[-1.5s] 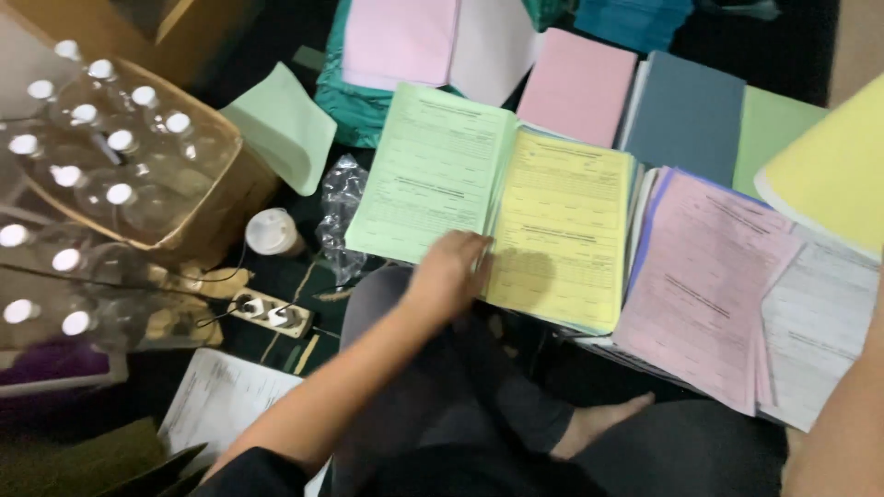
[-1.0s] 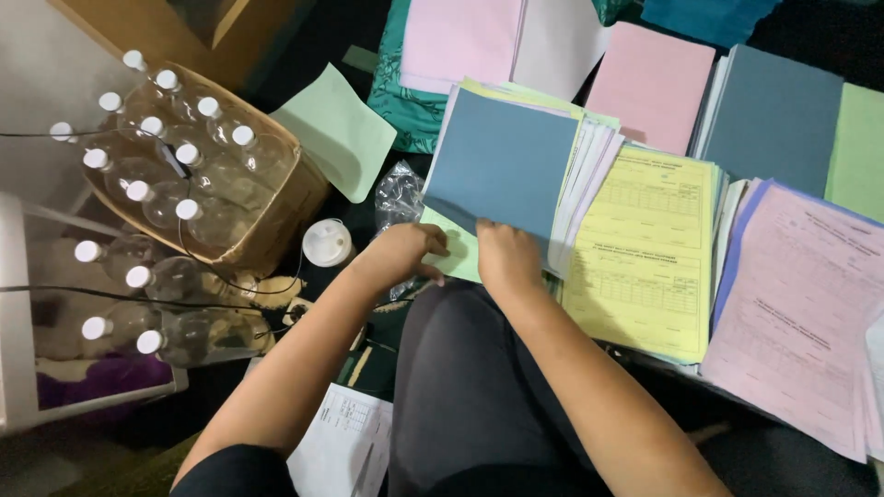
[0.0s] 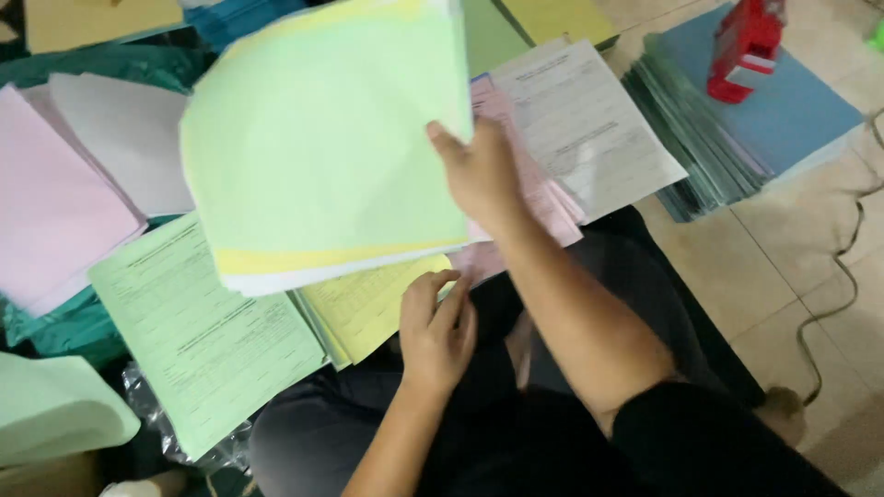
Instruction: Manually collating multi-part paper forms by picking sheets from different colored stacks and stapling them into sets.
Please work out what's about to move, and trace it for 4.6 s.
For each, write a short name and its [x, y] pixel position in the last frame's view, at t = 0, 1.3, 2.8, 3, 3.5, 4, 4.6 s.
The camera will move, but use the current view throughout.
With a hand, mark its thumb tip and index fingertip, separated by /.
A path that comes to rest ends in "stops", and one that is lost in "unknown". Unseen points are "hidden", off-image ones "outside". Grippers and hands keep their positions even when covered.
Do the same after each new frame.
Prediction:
bundle of collated multicolored forms: [331, 138] [581, 108] [557, 62] [477, 147] [470, 178] [326, 245] [195, 200]
left hand: [464, 286]/[470, 268] [599, 212]/[585, 208] [479, 281]/[473, 279] [477, 291]/[468, 280] [444, 278]/[433, 271] [365, 350]/[363, 348] [232, 427]/[208, 401]
right hand: [420, 133]/[436, 142] [624, 178]/[618, 170] [639, 128]/[613, 95] [537, 210]/[506, 198] [526, 233]/[523, 216] [389, 280]/[361, 278] [288, 222]/[274, 214]

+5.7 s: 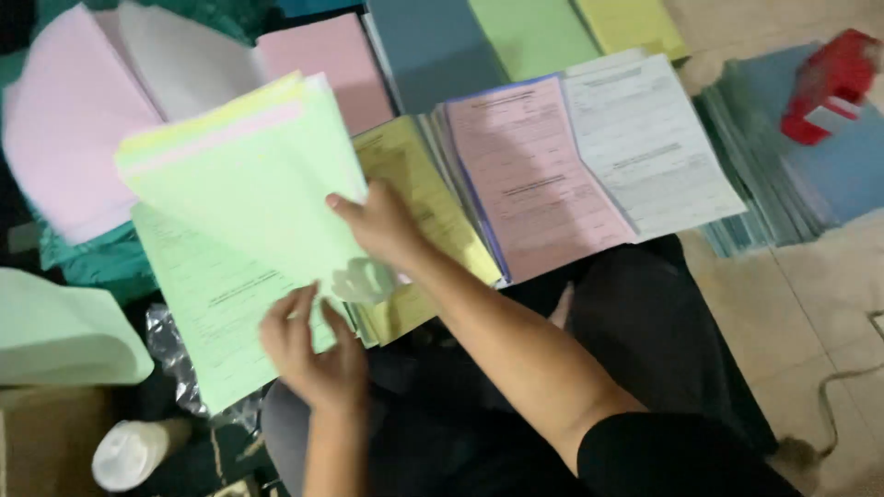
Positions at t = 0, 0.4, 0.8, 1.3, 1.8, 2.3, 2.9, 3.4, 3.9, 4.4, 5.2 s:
bundle of collated multicolored forms: [256, 179] [713, 46] [643, 113] [643, 108] [525, 91] [514, 157] [369, 169] [362, 196] [214, 251] [214, 261] [666, 111]
left hand: [323, 305]/[317, 284] [653, 216]/[636, 209] [644, 236]/[627, 219] [664, 195]/[664, 193] [517, 273]/[510, 259] [525, 255]/[517, 245] [398, 330]/[394, 324] [274, 341]/[254, 325] [229, 387]/[221, 378] [196, 365]/[208, 355] [653, 234]/[632, 225]
right hand: [322, 206]/[346, 212] [796, 90]/[782, 47] [683, 192]/[669, 180] [678, 204]/[679, 181] [613, 168]/[577, 144] [561, 240]/[549, 219] [445, 243]/[412, 237] [429, 231]/[446, 218] [274, 324]/[261, 320] [270, 335]/[260, 325] [754, 151]/[715, 139]

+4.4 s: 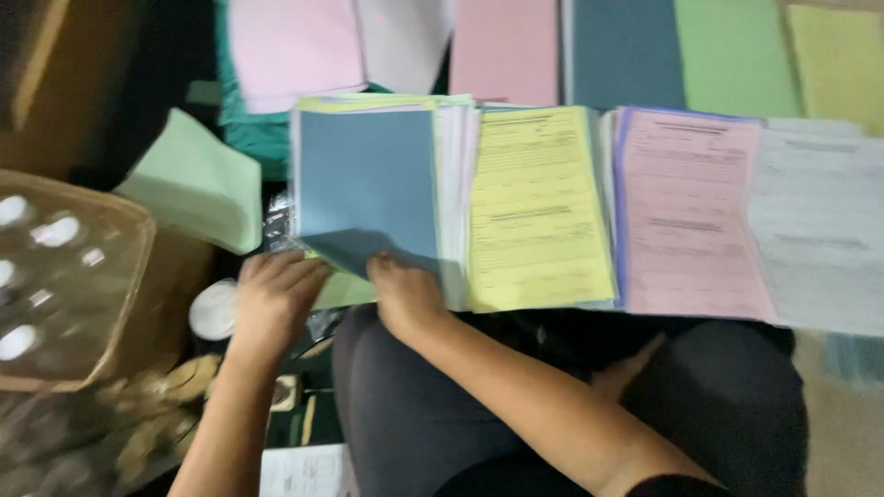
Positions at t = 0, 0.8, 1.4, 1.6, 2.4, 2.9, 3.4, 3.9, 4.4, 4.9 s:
bundle of collated multicolored forms: [376, 191] [880, 241] outside outside [720, 228] [722, 164] [528, 218] [542, 214] [395, 200] [372, 215]
left hand: [326, 272]/[337, 268] [786, 356]/[765, 336] [741, 331]/[723, 311] [672, 346]/[660, 320] [659, 327]/[651, 321] [506, 332]/[493, 305] [484, 333]/[475, 320] [451, 297]/[450, 288] [354, 316]/[353, 306] [350, 306]/[318, 299]
right hand: [387, 275]/[382, 262] outside outside outside [725, 326]/[715, 301] [771, 246]/[767, 221] [561, 301]/[537, 287] [582, 279]/[593, 270] [410, 274]/[403, 270] [397, 296]/[390, 289]

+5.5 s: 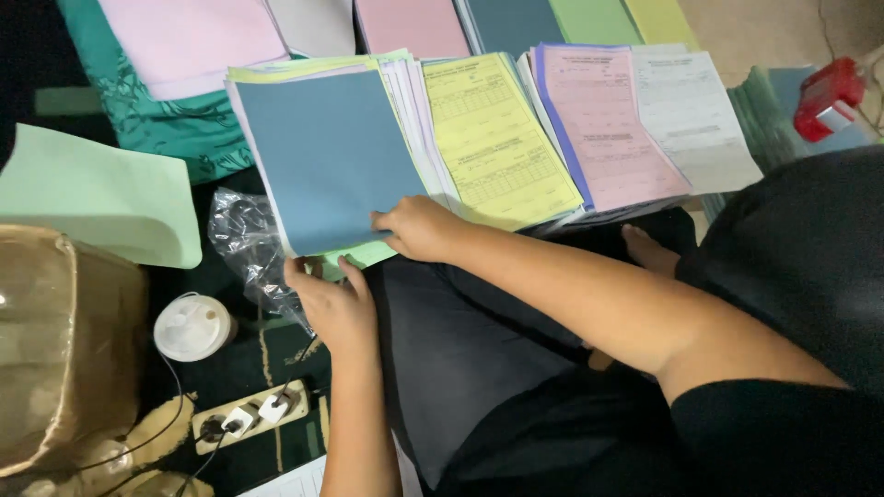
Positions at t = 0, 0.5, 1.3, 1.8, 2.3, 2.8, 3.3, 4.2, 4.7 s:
bundle of collated multicolored forms: [334, 159] [332, 169] [335, 159] [355, 135] [487, 122] [616, 184] [663, 146] [584, 135] [575, 162]
left hand: [340, 260]/[288, 255] [337, 270]/[287, 256] [335, 272]/[272, 249] [341, 254]/[261, 224] [409, 232]/[320, 200] [567, 222]/[532, 231] [634, 147]/[585, 138] [503, 163]/[494, 120] [496, 165]/[468, 124]
right hand: [393, 236]/[381, 230] [388, 242]/[383, 236] [383, 244]/[386, 245] [379, 232]/[381, 229] [633, 137]/[621, 136] [679, 164]/[658, 159] [708, 145]/[693, 146] [639, 162]/[638, 140] [638, 178]/[631, 152]

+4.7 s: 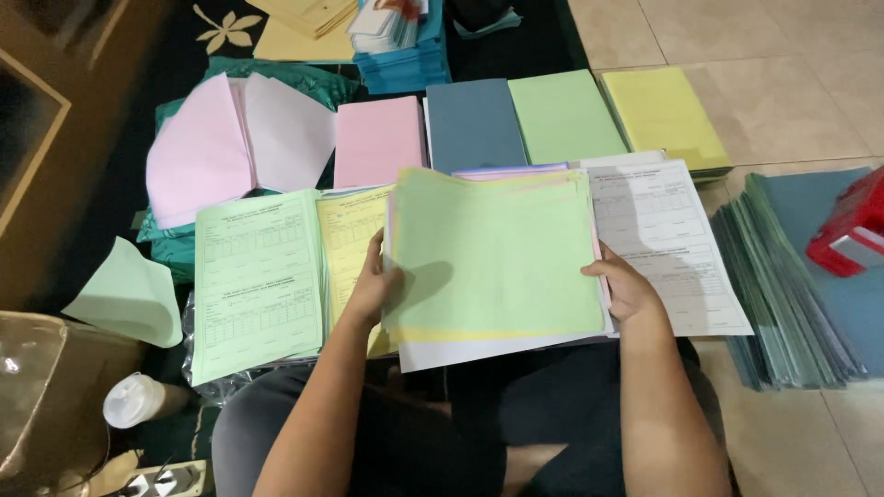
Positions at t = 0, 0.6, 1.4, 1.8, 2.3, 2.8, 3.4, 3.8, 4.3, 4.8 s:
bundle of collated multicolored forms: [497, 262] [507, 240] [496, 226] [499, 221] [491, 209] [508, 213] [493, 262] [495, 235] [491, 266] [487, 239]
left hand: [398, 277]/[384, 238] [419, 264]/[391, 244] [411, 262]/[387, 235] [425, 259]/[399, 236] [399, 277]/[386, 253] [424, 256]/[424, 232] [410, 264]/[382, 238] [426, 268]/[436, 242] [396, 277]/[381, 255] [418, 264]/[426, 237]
right hand: [579, 272]/[578, 242] [587, 272]/[603, 246] [582, 255]/[593, 235] [558, 245]/[579, 231] [586, 254]/[600, 225] [563, 250]/[571, 228] [579, 252]/[593, 223] [545, 256]/[548, 240] [585, 262]/[594, 231] [552, 259]/[548, 246]

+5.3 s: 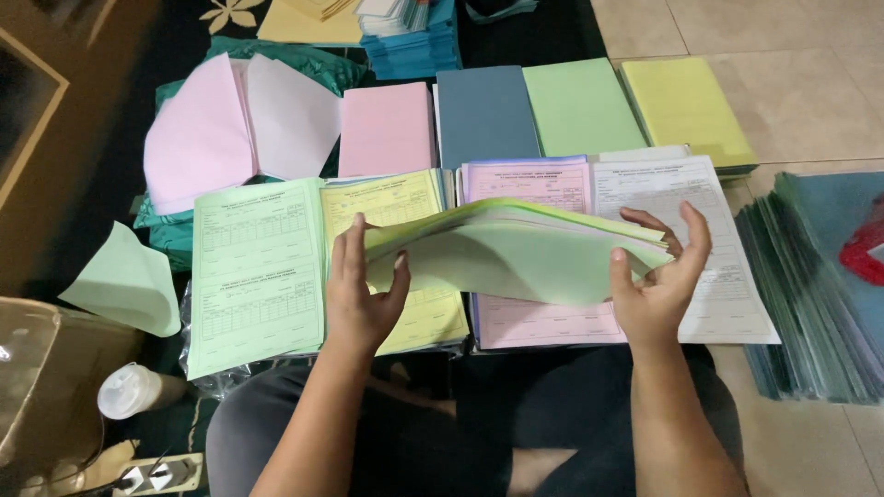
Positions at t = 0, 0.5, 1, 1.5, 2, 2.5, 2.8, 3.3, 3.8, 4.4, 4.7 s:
bundle of collated multicolored forms: [511, 251] [495, 236] [514, 192] [489, 201] [516, 242] [523, 192] [511, 236] [529, 187] [525, 213] [520, 253] [518, 201]
left hand: [396, 256]/[354, 217] [393, 238]/[323, 199] [401, 249]/[393, 231] [426, 256]/[424, 231] [437, 261]/[404, 244] [403, 271]/[397, 232] [412, 252]/[388, 226] [407, 269]/[409, 252] [440, 265]/[442, 246] [422, 258]/[396, 233] [437, 269]/[448, 231]
right hand: [612, 249]/[683, 207] [572, 247]/[625, 211] [590, 250]/[604, 237] [551, 252]/[559, 229] [591, 256]/[600, 242] [606, 254]/[611, 234] [590, 240]/[609, 225] [593, 254]/[600, 243] [564, 249]/[576, 243] [592, 247]/[613, 233] [566, 255]/[568, 246]

